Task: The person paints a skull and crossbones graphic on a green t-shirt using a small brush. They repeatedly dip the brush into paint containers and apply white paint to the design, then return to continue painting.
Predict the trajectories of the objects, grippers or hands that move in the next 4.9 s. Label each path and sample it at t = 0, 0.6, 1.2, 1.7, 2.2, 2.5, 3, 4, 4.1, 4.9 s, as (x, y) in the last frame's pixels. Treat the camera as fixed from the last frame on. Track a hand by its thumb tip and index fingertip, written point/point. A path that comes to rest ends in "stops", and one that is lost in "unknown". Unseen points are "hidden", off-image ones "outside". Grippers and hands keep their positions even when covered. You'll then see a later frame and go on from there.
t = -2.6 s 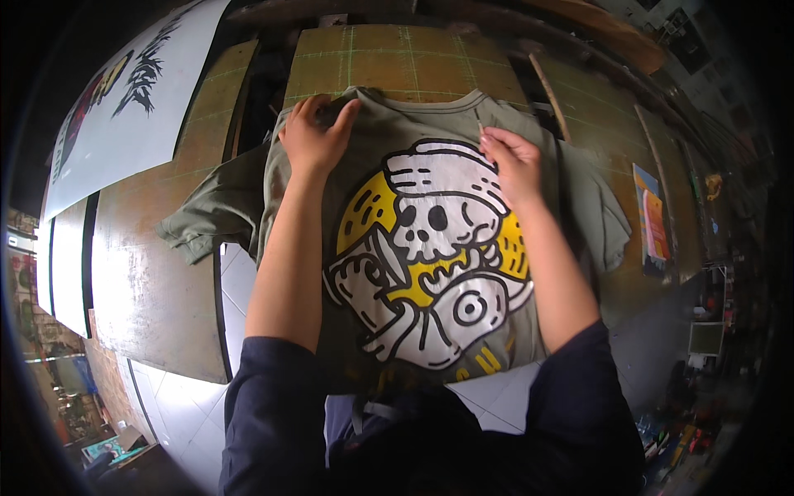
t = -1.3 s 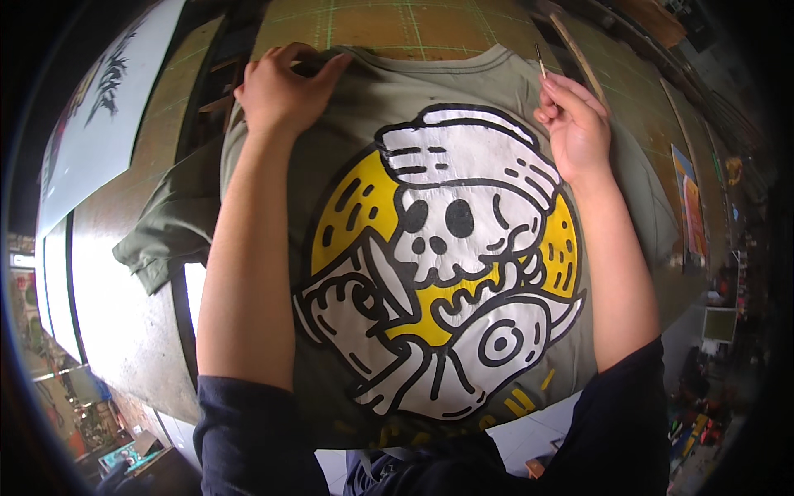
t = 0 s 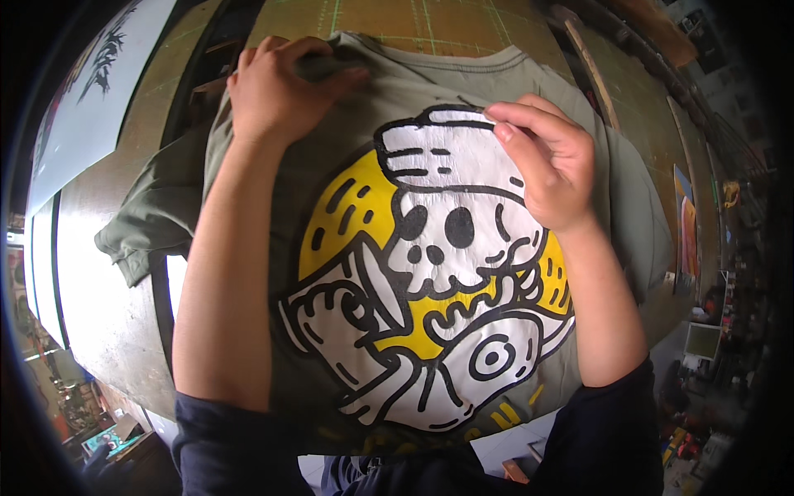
small thin paintbrush: (484, 112) (486, 160) (476, 151) (477, 146) (475, 147) (474, 147) (474, 149) stops
left hand: (354, 78)/(319, 54) (347, 88)/(315, 49) (348, 89)/(315, 46) (366, 88)/(319, 53) (361, 85)/(318, 55) (354, 83)/(313, 54) (363, 83)/(316, 55) (360, 85)/(314, 54) (360, 84)/(315, 54) (367, 87)/(321, 55)
right hand: (501, 128)/(489, 117) (499, 163)/(490, 160) (489, 159)/(483, 151) (491, 150)/(482, 149) (486, 146)/(481, 148) (483, 149)/(479, 148) (486, 151)/(480, 149) (479, 150)/(472, 149) stops

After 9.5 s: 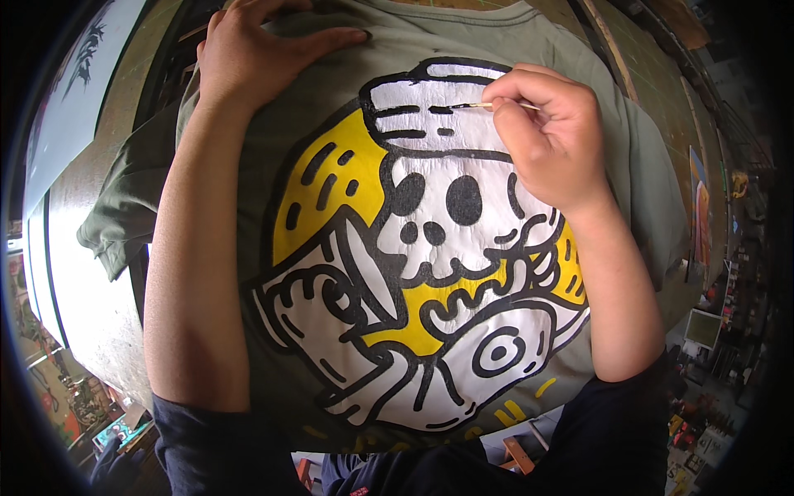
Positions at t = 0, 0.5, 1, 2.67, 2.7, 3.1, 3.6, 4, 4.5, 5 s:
small thin paintbrush: (489, 104) (487, 107) (481, 108) (476, 127) stops
right hand: (499, 104)/(495, 110) (491, 107)/(494, 111) (485, 110)/(485, 108) (487, 124)/(480, 124) stops

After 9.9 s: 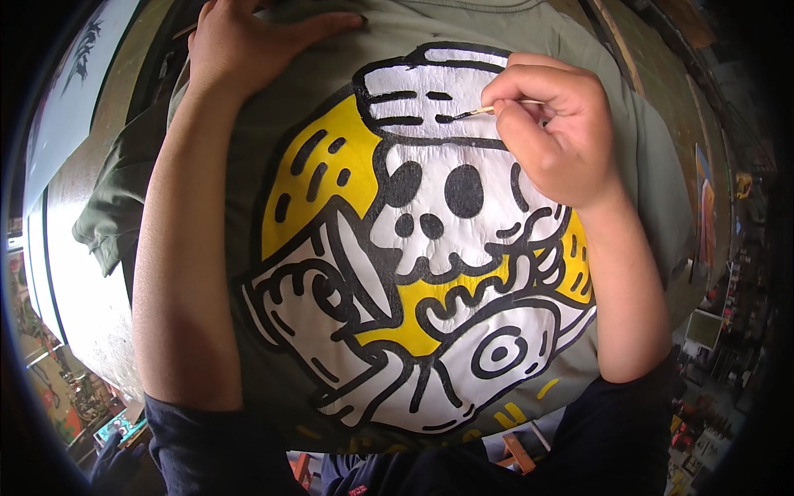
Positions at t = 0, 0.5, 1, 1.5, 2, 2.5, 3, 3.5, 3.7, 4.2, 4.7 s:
right hand: (501, 105)/(497, 111) (502, 105)/(498, 115) (512, 97)/(508, 111) (499, 103)/(519, 121) (500, 104)/(522, 120) (498, 109)/(520, 124) (497, 104)/(514, 121) (495, 103)/(512, 120) (494, 103)/(511, 121) (492, 104)/(508, 116) (492, 107)/(515, 119)

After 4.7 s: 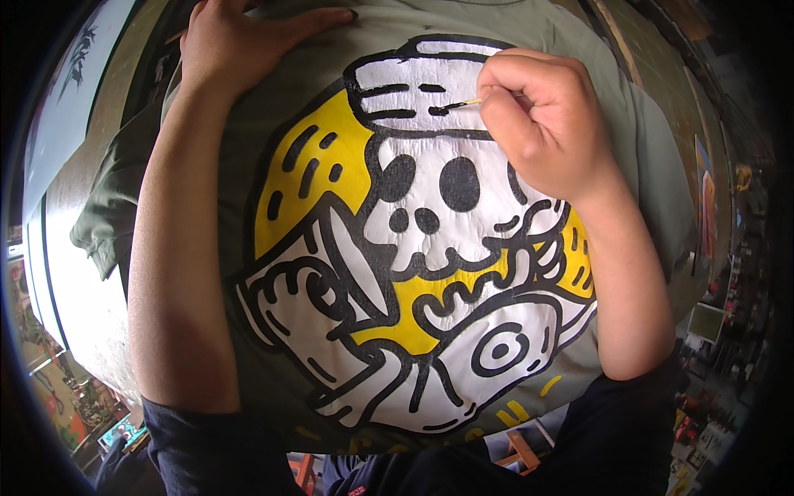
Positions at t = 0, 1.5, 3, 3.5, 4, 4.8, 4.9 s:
small thin paintbrush: (479, 102) (483, 87) (475, 90) (479, 89) (475, 90) (468, 68) (469, 65)
left hand: (334, 23)/outside (345, 26)/outside (340, 26)/outside (335, 21)/outside (344, 24)/outside (317, 29)/outside (341, 30)/outside
right hand: (486, 98)/(510, 110) (491, 86)/(506, 102) (479, 90)/(487, 97) (487, 90)/(495, 97) (485, 83)/(484, 93) (478, 72)/(471, 72) (473, 74)/(465, 67)

